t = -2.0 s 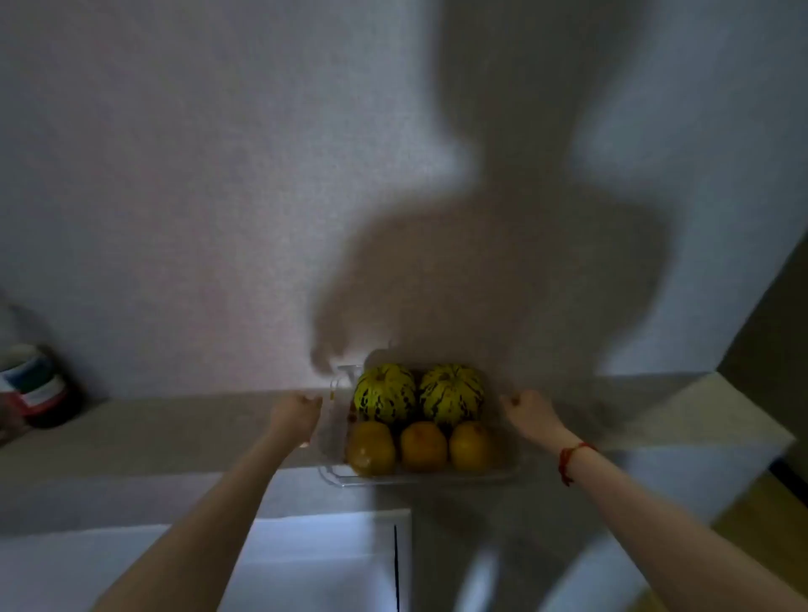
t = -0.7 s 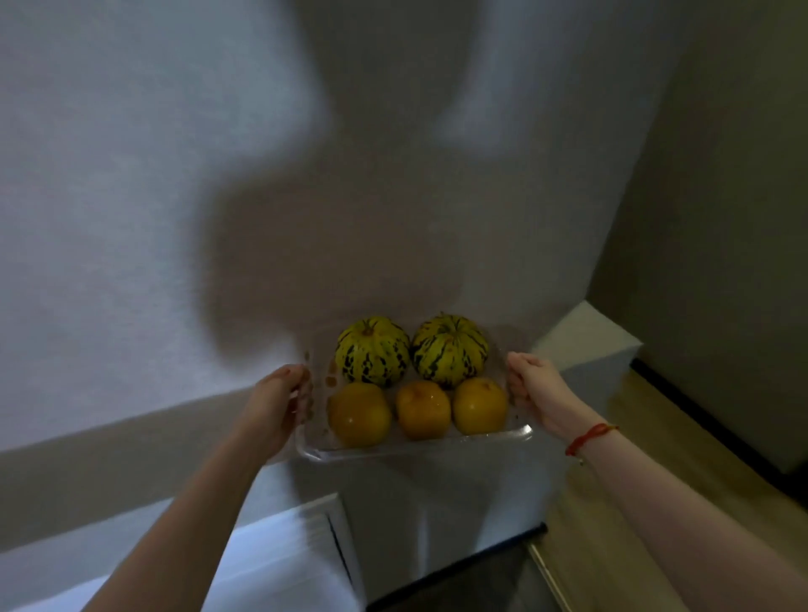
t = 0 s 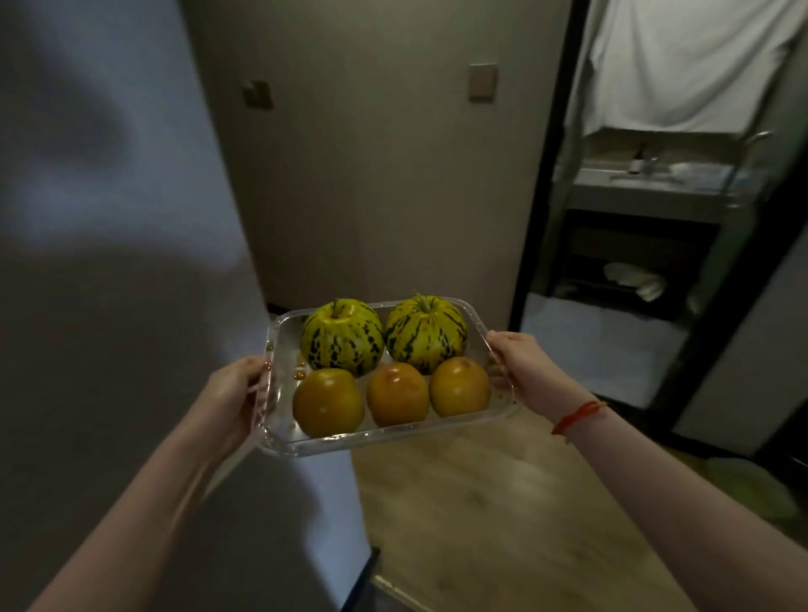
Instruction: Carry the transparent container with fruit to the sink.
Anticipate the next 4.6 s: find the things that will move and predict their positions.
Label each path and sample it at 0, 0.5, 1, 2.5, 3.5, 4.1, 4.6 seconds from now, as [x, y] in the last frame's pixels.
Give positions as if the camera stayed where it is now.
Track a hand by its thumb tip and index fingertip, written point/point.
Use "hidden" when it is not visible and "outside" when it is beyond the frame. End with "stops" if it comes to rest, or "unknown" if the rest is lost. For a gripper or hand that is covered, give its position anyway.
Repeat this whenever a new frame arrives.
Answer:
transparent plastic container: [385, 376] [556, 297] [614, 243] [646, 164] [617, 155] [599, 167] [593, 175]
green striped melon: [342, 337] [531, 260] [597, 208] [639, 144] [611, 140] [594, 157] [589, 167]
green striped melon: [425, 332] [593, 274] [647, 225] [663, 153] [627, 145] [601, 156] [592, 164]
round orange fruit: [328, 403] [512, 303] [576, 241] [628, 163] [607, 156] [601, 169] [599, 177]
round orange fruit: [398, 394] [560, 315] [616, 256] [647, 171] [620, 160] [606, 169] [601, 175]
round orange fruit: [460, 386] [612, 326] [660, 268] [670, 175] [635, 162] [612, 167] [602, 174]
left hand: [267, 362]/[273, 375] [467, 276]/[475, 276] [547, 221]/[552, 218] [609, 156]/[612, 154] [589, 153]/[593, 150] [583, 168]/[589, 165] [585, 177]/[591, 174]
right hand: [486, 333]/[488, 351] [645, 287]/[650, 295] [692, 240]/[690, 241] [686, 160]/[687, 159] [643, 149]/[645, 147] [610, 157]/[612, 157] [595, 165]/[598, 165]

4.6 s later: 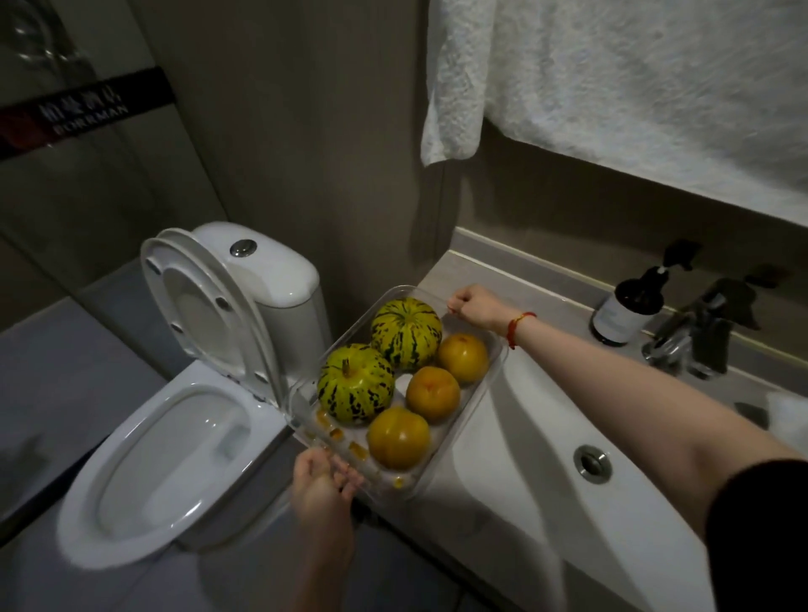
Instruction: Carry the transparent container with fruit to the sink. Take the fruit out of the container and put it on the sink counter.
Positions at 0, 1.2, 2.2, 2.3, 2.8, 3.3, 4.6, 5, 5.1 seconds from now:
round orange fruit: [398, 437] [408, 444] [408, 444] [408, 444] [408, 444] [408, 444] [434, 257] [428, 281] [429, 282]
round orange fruit: [433, 394] [439, 396] [478, 285] [483, 276] [474, 305] [467, 304] stops
round orange fruit: [462, 358] [460, 359] [513, 272] [516, 269] [503, 320] stops
left hand: [317, 449]/[334, 451] [440, 401]/[433, 358] [486, 314]/[485, 260] [485, 303]/[490, 253] [471, 321]/[482, 285] [474, 292]/[479, 267] [427, 268]/[439, 242] [418, 291]/[428, 272] [419, 292]/[430, 271]
right hand: [449, 301]/[453, 315] [459, 358]/[459, 321] [493, 293]/[513, 244] [495, 288]/[520, 245] [491, 336]/[509, 297] [502, 316]/[511, 278] [424, 276]/[438, 245] [418, 295]/[427, 275] [418, 294]/[427, 272]

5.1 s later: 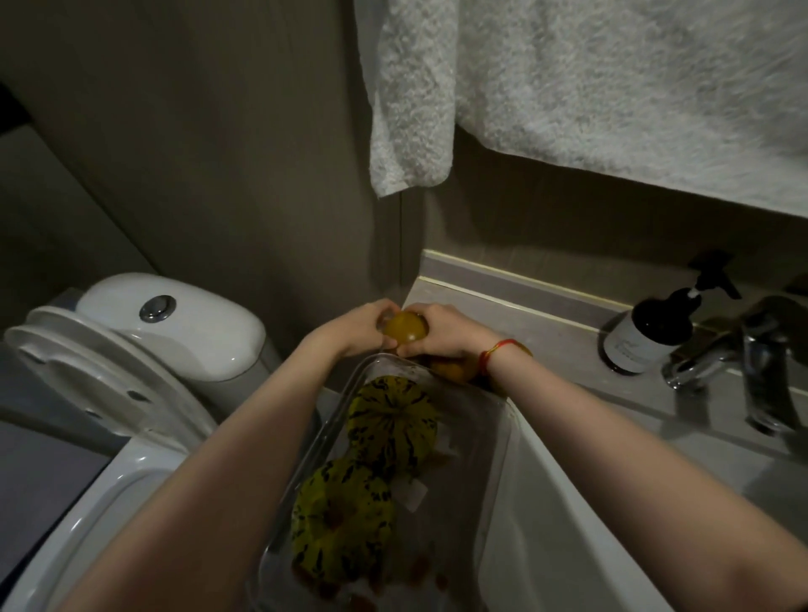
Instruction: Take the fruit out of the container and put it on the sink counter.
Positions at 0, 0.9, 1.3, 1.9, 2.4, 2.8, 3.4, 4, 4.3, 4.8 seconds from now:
green striped melon: [342, 520] [342, 520] [342, 520] [342, 520] [342, 520] [345, 515] [406, 426] [545, 292] [540, 302] [533, 313]
green striped melon: [391, 425] [403, 421] [454, 305] [459, 294] stops
left hand: [395, 346]/[402, 314] [403, 474]/[405, 364] [448, 350]/[446, 255] [458, 317]/[452, 258] [384, 335]/[394, 309] [345, 567]/[349, 442] [396, 492]/[403, 373] [540, 319]/[554, 254] [530, 324]/[543, 266] [521, 338]/[535, 274]
right hand: [394, 352]/[399, 315] [389, 437]/[400, 364] [427, 359]/[465, 266] [448, 327]/[472, 267] [395, 383]/[393, 333] [341, 586]/[337, 445] [390, 491]/[399, 371] [525, 323]/[556, 262] [522, 332]/[553, 276] [517, 344]/[547, 287]

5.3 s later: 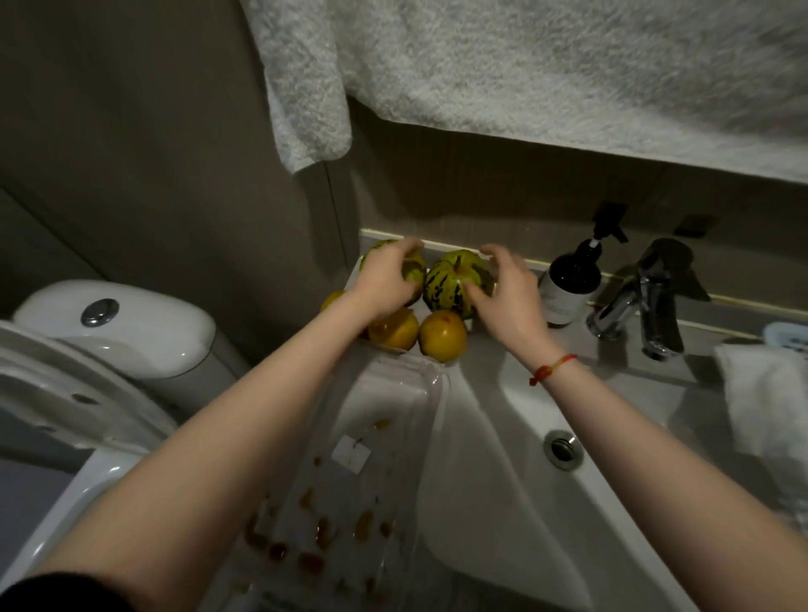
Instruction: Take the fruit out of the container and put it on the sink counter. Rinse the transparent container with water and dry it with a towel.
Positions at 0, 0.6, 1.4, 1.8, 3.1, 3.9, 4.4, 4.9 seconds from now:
transparent plastic container: [343, 477] [339, 455] [511, 438] [528, 453] [564, 453] [578, 450] [589, 448] [597, 478]
left hand: [411, 277]/[419, 237] [245, 484]/[224, 478] [413, 453]/[422, 450] [446, 472]/[425, 419] [488, 423]/[479, 373] [516, 421]/[514, 374] [529, 403]/[532, 384] [567, 397]/[573, 407]
right hand: [464, 280]/[482, 245] [419, 412]/[431, 429] [646, 495]/[638, 511] [648, 541]/[640, 536] [687, 270]/[694, 283] [739, 273]/[717, 301] [611, 439]/[594, 422] [576, 447]/[592, 404]

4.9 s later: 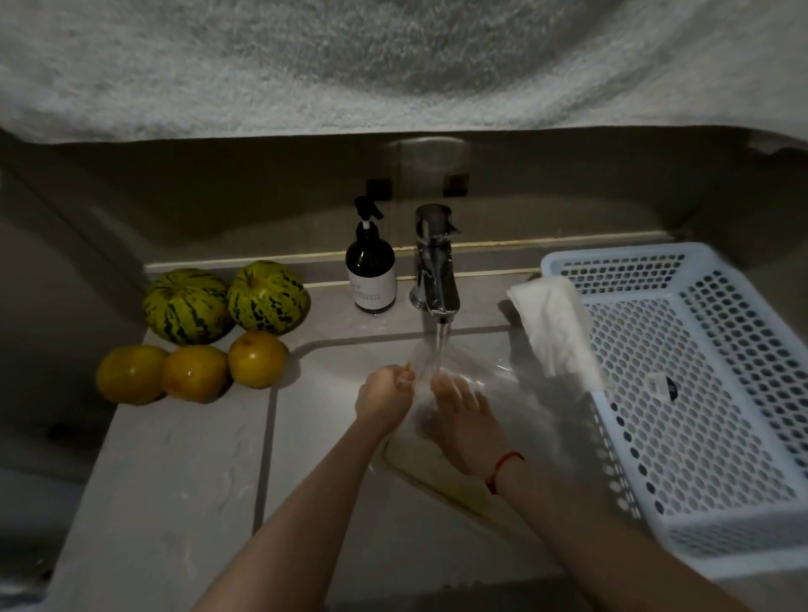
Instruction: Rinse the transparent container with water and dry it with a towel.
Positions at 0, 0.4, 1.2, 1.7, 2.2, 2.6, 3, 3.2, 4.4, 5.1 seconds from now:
transparent plastic container: [467, 435] [481, 435] [458, 417] [414, 417] [391, 426] [410, 406] [466, 419] [478, 416] [453, 420] [427, 418]
left hand: [407, 375]/[417, 382] [423, 363]/[423, 379] [380, 385]/[382, 387] [328, 399]/[327, 388] [294, 416]/[288, 396] [310, 404]/[315, 389] [347, 385]/[357, 361] [336, 396]/[350, 371] [353, 419]/[352, 399] [318, 401]/[320, 384]
right hand: [427, 420]/[434, 372] [452, 380]/[450, 345] [404, 473]/[384, 458] [456, 486]/[453, 479] [473, 393]/[478, 368] [508, 385]/[506, 390] [559, 468]/[580, 464] [584, 454]/[594, 451] [555, 407]/[559, 400] [532, 393]/[528, 393]

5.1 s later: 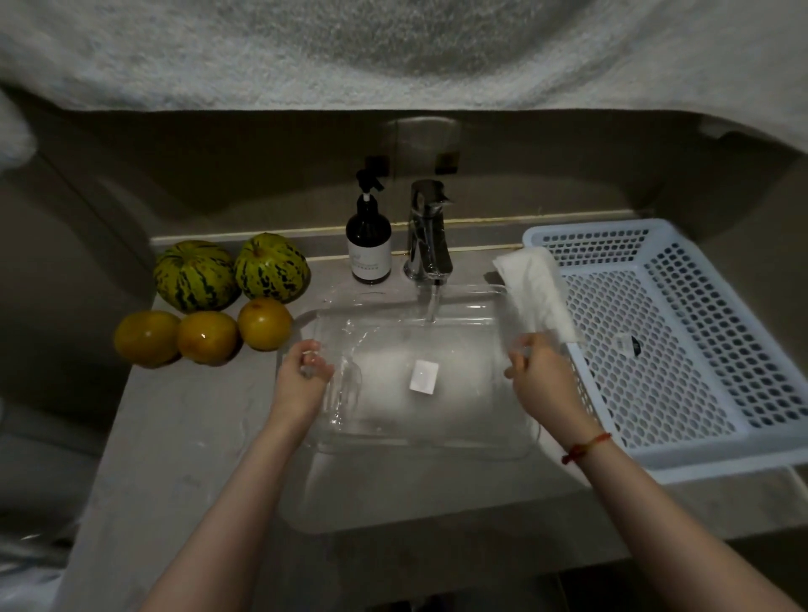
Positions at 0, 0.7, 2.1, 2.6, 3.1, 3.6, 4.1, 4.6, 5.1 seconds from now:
transparent plastic container: [423, 372] [404, 384] [379, 361] [385, 363] [397, 373] [401, 380] [423, 359] [423, 346] [423, 349]
small white cloth: [535, 290] [535, 290] [535, 290] [536, 281] [536, 273] [587, 261] [687, 231] [407, 291] [380, 357]
left hand: [323, 360]/[324, 345] [302, 394]/[305, 387] [268, 373]/[256, 368] [278, 375]/[266, 386] [296, 384]/[285, 381] [292, 376]/[281, 383] [295, 327]/[276, 336] [299, 317]/[291, 302] [289, 324]/[284, 324]
right hand: [516, 347]/[513, 348] [496, 380]/[498, 381] [495, 242]/[447, 183] [522, 248]/[473, 197] [554, 324]/[533, 279] [600, 252]/[584, 252] [700, 199]/[663, 183] [426, 303]/[413, 294] [341, 400]/[314, 334]

